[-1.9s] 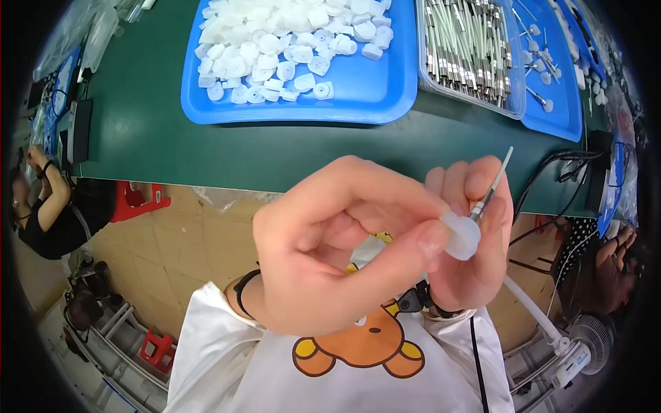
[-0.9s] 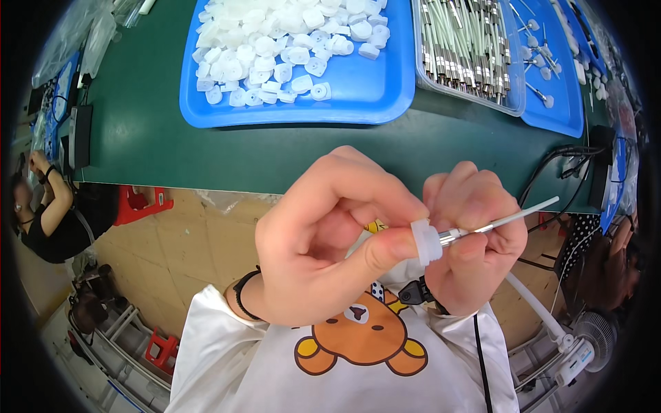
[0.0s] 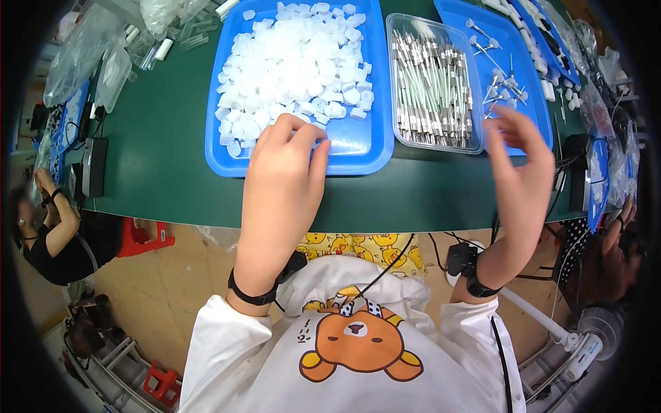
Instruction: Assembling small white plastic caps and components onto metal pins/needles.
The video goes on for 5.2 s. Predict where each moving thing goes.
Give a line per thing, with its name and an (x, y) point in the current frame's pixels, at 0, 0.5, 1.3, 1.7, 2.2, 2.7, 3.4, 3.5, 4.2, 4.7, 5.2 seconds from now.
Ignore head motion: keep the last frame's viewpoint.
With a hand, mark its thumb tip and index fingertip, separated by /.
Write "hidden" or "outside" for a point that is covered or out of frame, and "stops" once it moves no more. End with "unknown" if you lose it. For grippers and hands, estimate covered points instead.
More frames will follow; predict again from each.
small white plastic cap: hidden hidden (331, 159) (407, 230) (408, 237) (404, 258) (410, 259) (410, 259) (405, 249) (401, 253) (413, 257)
metal pin with pale sleeve: hidden hidden (506, 133) (501, 216) (496, 257) (479, 297) (454, 307) (454, 309) (456, 293) (454, 295) (461, 298)
left hand: (318, 146)/(318, 135) (324, 147)/(321, 137) (332, 163)/(343, 153) (390, 226)/(418, 212) (381, 235)/(402, 217) (394, 284)/(384, 249) (395, 284)/(374, 259) (396, 284)/(374, 259) (394, 276)/(376, 249) (390, 277)/(377, 248) (400, 288)/(385, 276)
right hand: (495, 131)/(499, 115) (429, 119)/(436, 115) (487, 148)/(488, 114) (492, 237)/(497, 205) (480, 270)/(490, 240) (443, 313)/(474, 283) (425, 309)/(453, 296) (424, 308)/(453, 296) (424, 290)/(445, 280) (419, 296)/(442, 282) (421, 303)/(449, 291)

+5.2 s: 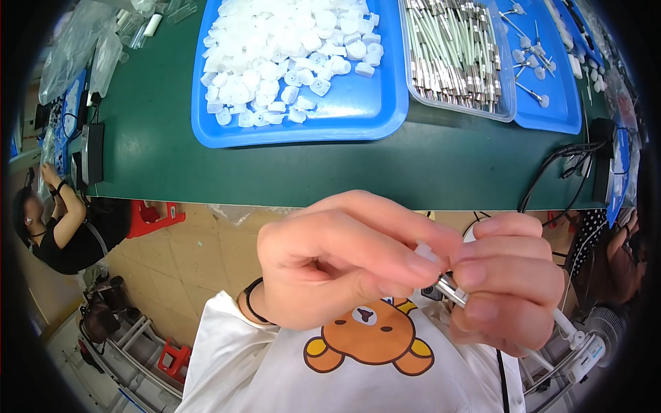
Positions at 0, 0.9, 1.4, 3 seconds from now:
small white plastic cap: (429, 255) (438, 225) (434, 215) (417, 271)
metal pin with pale sleeve: (485, 315) (472, 188) (469, 183) (484, 253)
left hand: (409, 293)/(389, 282) (410, 242)/(426, 189) (402, 213)/(425, 182) (407, 274)/(407, 249)
right hand: (434, 314)/(473, 307) (474, 199)/(448, 179) (472, 191)/(444, 179) (456, 274)/(452, 244)

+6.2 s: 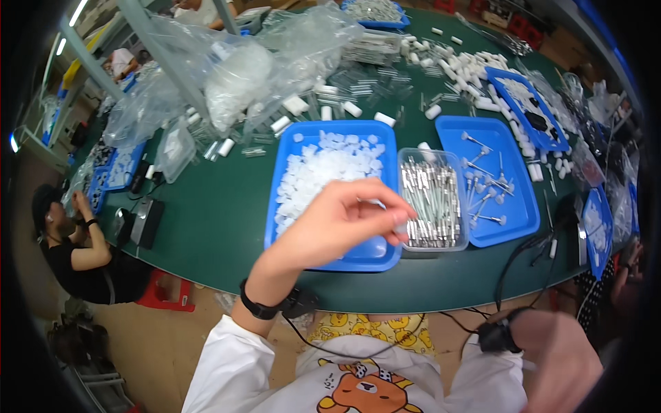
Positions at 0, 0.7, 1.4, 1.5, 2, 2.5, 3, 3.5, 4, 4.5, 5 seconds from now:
small white plastic cap: (401, 225) (391, 181) (375, 197) (373, 199) (367, 200) (367, 197) (368, 199) (373, 198) stops
metal pin with pale sleeve: hidden hidden (421, 204) (419, 203) (406, 213) (405, 218) (404, 220) (404, 218) (405, 218) stops
left hand: (403, 215)/(411, 213) (380, 180)/(395, 171) (386, 195)/(395, 197) (393, 201)/(398, 199) (397, 203)/(398, 199) (394, 197)/(396, 198) (394, 199)/(395, 198) (394, 196)/(395, 194) (398, 202)/(397, 195) (398, 207)/(395, 201) (395, 212)/(394, 201)
right hand: (541, 412)/outside (434, 197)/(438, 195) (425, 200)/(417, 191) (423, 201)/(417, 191) (409, 211)/(408, 198) (404, 211)/(403, 198) (403, 213)/(401, 200) (405, 212)/(402, 200) (405, 213)/(402, 202) (406, 218)/(402, 203) (406, 222)/(402, 205)

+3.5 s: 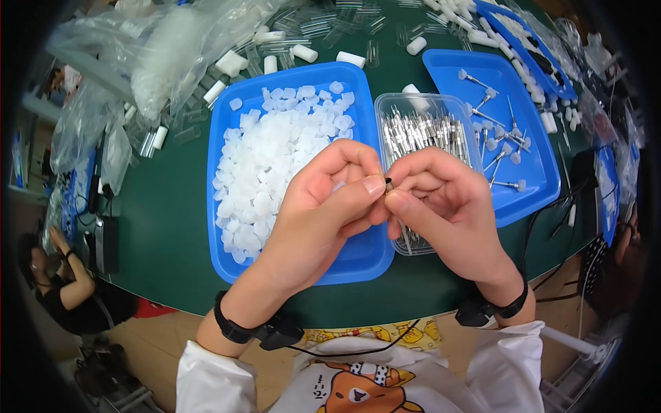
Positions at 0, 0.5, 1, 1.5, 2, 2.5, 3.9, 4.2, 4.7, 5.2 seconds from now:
small white plastic cap: (339, 188) (335, 193) (338, 195) (340, 195) (343, 194) (344, 194) (372, 159) (391, 179) (378, 182) (392, 196)
metal pin with pale sleeve: (399, 217) (401, 219) (403, 225) (405, 230) (405, 228) (405, 230) (510, 209) (511, 195) (483, 178) (485, 217)
left hand: (376, 182)/(379, 176) (385, 193)/(383, 177) (385, 204)/(380, 189) (382, 213)/(378, 189) (385, 213)/(380, 188) (384, 211)/(379, 187) (357, 169)/(363, 137) (377, 194)/(377, 148) (382, 200)/(392, 154) (381, 197)/(398, 168)
right hand: (398, 205)/(391, 183) (400, 209)/(392, 187) (402, 218)/(392, 191) (403, 228)/(392, 196) (406, 227)/(393, 198) (406, 227)/(394, 198) (476, 188)/(456, 172) (464, 215)/(452, 177) (454, 197)/(446, 167) (434, 229)/(452, 194)

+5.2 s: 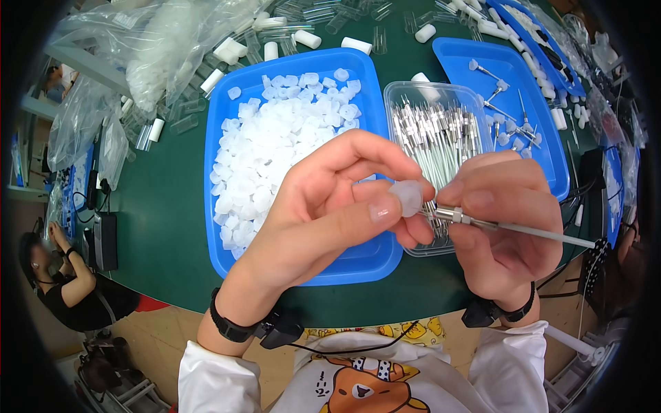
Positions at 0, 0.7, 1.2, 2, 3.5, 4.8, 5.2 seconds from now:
small white plastic cap: (406, 198) (411, 199) (415, 211) (417, 206) (417, 215) (419, 233) (418, 221)
metal pin with pale sleeve: (508, 227) (513, 256) (507, 259) (507, 252) (509, 252) (508, 280) (506, 275)
left hand: (395, 202)/(411, 165) (405, 224)/(378, 171) (406, 251)/(389, 174) (410, 245)/(404, 168) (409, 257)/(405, 179) (406, 282)/(410, 196) (411, 265)/(407, 184)
right hand: (451, 236)/(475, 200) (450, 261)/(485, 229) (443, 257)/(471, 229) (446, 244)/(461, 214) (448, 255)/(461, 221) (453, 276)/(482, 251) (447, 261)/(472, 248)

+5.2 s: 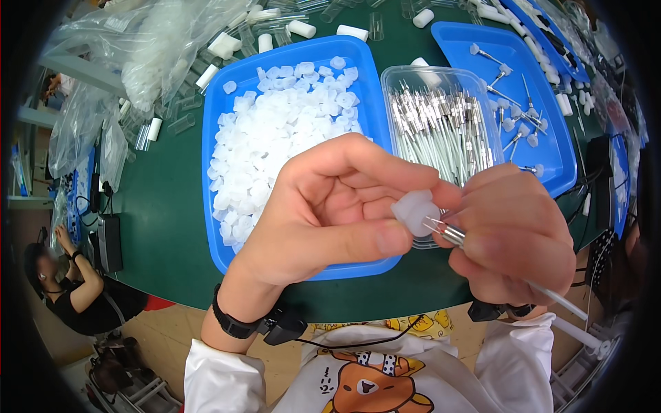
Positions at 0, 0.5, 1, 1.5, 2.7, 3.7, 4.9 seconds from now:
small white plastic cap: (416, 213) (414, 210) (411, 219) (407, 221) (354, 202) (350, 199) (357, 202)
metal pin with pale sleeve: (513, 272) (512, 268) (487, 282) (492, 287) (491, 283) (465, 268) (465, 244)
left hand: (409, 261)/(403, 172) (406, 255)/(404, 170) (398, 278)/(392, 183) (397, 280)/(391, 181) (413, 281)/(383, 223) (399, 245)/(384, 217) (403, 204)/(395, 186)
right hand: (449, 255)/(476, 242) (443, 234)/(471, 240) (440, 258)/(466, 260) (440, 269)/(474, 266) (431, 276)/(470, 266) (424, 248)/(448, 243) (441, 213)/(449, 206)

